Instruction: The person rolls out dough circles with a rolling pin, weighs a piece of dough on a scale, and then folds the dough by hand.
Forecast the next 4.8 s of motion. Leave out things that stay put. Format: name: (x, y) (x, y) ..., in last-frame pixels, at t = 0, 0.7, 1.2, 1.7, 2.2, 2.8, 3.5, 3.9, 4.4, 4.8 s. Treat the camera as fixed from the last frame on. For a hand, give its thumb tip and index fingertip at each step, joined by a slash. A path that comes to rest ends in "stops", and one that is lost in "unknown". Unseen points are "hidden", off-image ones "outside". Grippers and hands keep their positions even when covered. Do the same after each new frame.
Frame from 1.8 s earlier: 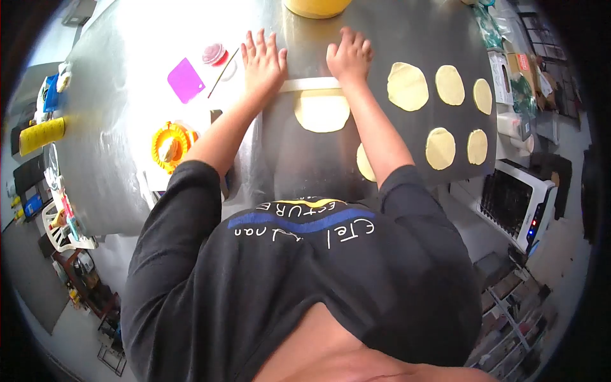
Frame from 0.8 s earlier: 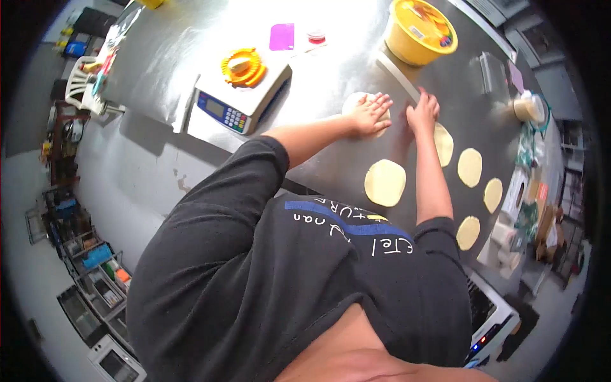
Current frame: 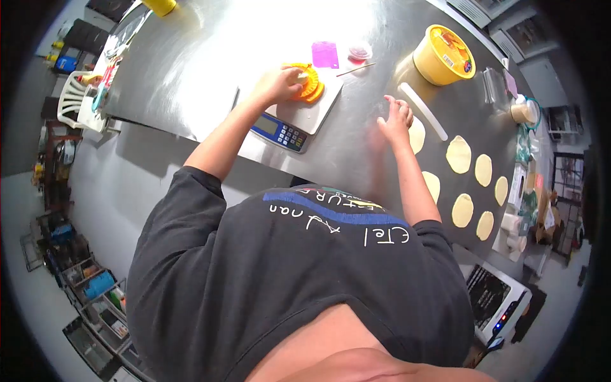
small piece of dough: (300, 79) (342, 128) hidden hidden hidden (367, 150) (359, 154) (354, 157) (365, 158) (364, 160)
left hand: (302, 86)/(301, 71) (358, 113)/(351, 126) (374, 180)/(375, 168) (382, 155)/(371, 156) (367, 159)/(363, 152) (382, 157)/(370, 152) (380, 151)/(370, 151) (359, 143)/(354, 142) (382, 165)/(376, 157) (374, 155)/(362, 146)
right hand: (382, 120)/(387, 97) (415, 176)/(425, 157) (439, 215)/(447, 201) (432, 212)/(446, 197) stops

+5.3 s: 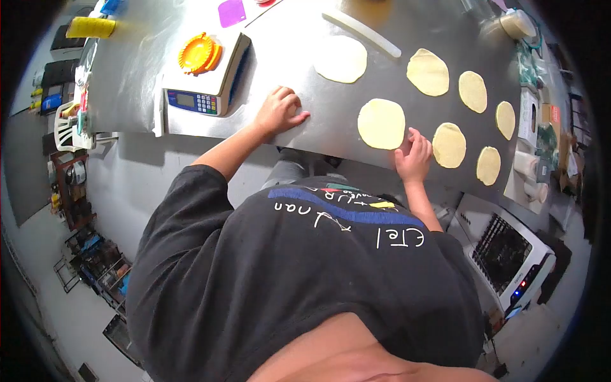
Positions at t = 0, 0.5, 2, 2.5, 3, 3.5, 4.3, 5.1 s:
small piece of dough: (288, 105) (286, 108) (278, 109) (328, 81) (382, 57) (429, 42) hidden hidden
left hand: (305, 114)/(297, 106) (295, 115)/(282, 93) (259, 94)/(266, 96) (299, 103)/(289, 109) (294, 97)/(285, 103) (449, 50)/(440, 42) (470, 41)/(465, 35) (469, 47)/(472, 34)
right hand: (396, 148)/(411, 130) (397, 149)/(410, 130) (397, 151)/(409, 132) (400, 161)/(406, 138) (459, 156)/(469, 138) (499, 149)/(507, 132) (508, 96)/(512, 80) (451, 26)/(442, 26)

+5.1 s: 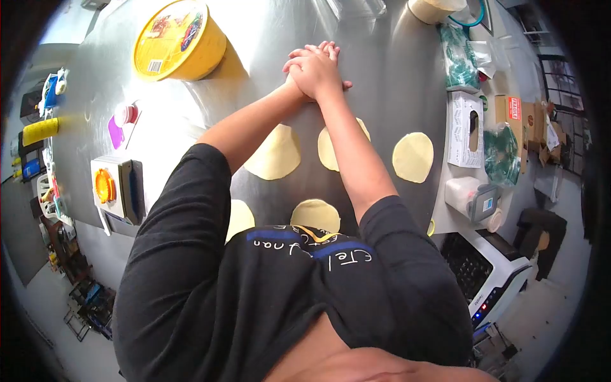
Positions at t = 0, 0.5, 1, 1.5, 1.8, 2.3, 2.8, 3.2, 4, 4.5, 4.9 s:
white rolling pin: (198, 134) (198, 134) (198, 121) (311, 83) (312, 80) (312, 62) (312, 85) (309, 95) (383, 68) (402, 81) (381, 65)
clear plastic container: (356, 9) (356, 9) (356, 9) (356, 9) (356, 9) (356, 9) (356, 9) (356, 9) (356, 9) outside outside
left hand: (342, 75)/(346, 54) (236, 64)/(244, 50) (180, 133)/(184, 116) (292, 93)/(286, 69) (290, 75)/(282, 58) unknown
right hand: (295, 68)/(288, 71) (389, 135)/(391, 110) (292, 161)/(284, 131) (346, 90)/(342, 82) (334, 82)/(340, 76) (340, 44)/(348, 30) (342, 89)/(332, 76) (343, 98)/(330, 90) (398, 83)/(403, 69) (343, 28)/(352, 8) (393, 84)/(400, 66)

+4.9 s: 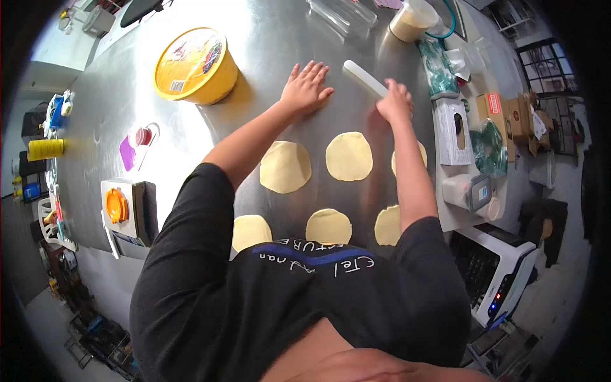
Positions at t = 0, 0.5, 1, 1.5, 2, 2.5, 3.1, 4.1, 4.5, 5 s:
white rolling pin: (372, 84) (362, 86) (309, 100) (309, 82) (311, 100) (298, 100) (322, 91) (302, 78) (304, 96) (312, 108)
yellow lidded tub: (196, 66) (196, 66) (181, 66) stops
left hand: (328, 91)/(322, 70) (240, 91)/(238, 82) (286, 90)/(281, 75) (292, 55)/(283, 40) (293, 97)/(288, 80) (278, 92)/(286, 76) (339, 64)/(338, 46) (280, 53)/(269, 40) (285, 92)/(279, 77) (280, 120)/(288, 103)
right hand: (384, 99)/(388, 83) (388, 107)/(385, 96) (337, 103)/(330, 96) (332, 66)/(337, 56) (331, 97)/(334, 78) (316, 121)/(319, 110) (325, 113)/(346, 104) (330, 45)/(337, 40) (326, 77)/(331, 57) (341, 110)/(337, 98)

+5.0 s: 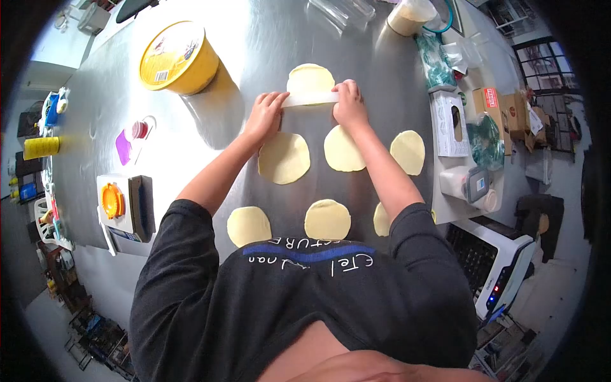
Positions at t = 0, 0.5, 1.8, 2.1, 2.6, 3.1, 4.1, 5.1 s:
white rolling pin: (310, 98) (302, 67) (299, 62) (302, 59) (302, 75) (325, 81) (397, 128) (370, 93)
left hand: (279, 111)/(287, 93) (283, 39)/(272, 21) (275, 47)/(274, 46) (275, 61)/(276, 53) (288, 52)/(288, 43) (336, 48)/(334, 30) (250, 53)/(260, 51) (204, 236)/(204, 228)
right hand: (339, 101)/(335, 89) (323, 37)/(329, 26) (328, 40)/(329, 42) (336, 66)/(330, 52) (317, 98)/(323, 85) (328, 102)/(348, 89) (400, 164)/(411, 142) (305, 177)/(306, 155)

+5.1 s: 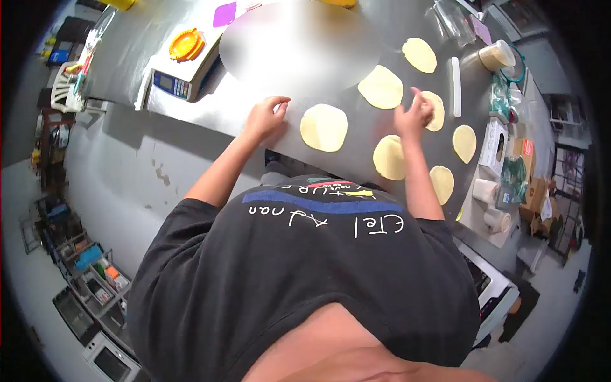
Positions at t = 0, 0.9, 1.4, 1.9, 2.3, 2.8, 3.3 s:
left hand: (286, 105)/(287, 101) (291, 55)/(294, 45) (295, 51)/(298, 50) (294, 53)/(296, 52) (293, 55)/(293, 54) (287, 61)/(289, 59) (290, 65)/(293, 65)
right hand: (400, 107)/(412, 89) (303, 52)/(307, 48) (306, 51)/(306, 48) (308, 54)/(306, 52) (308, 58)/(306, 56) stops

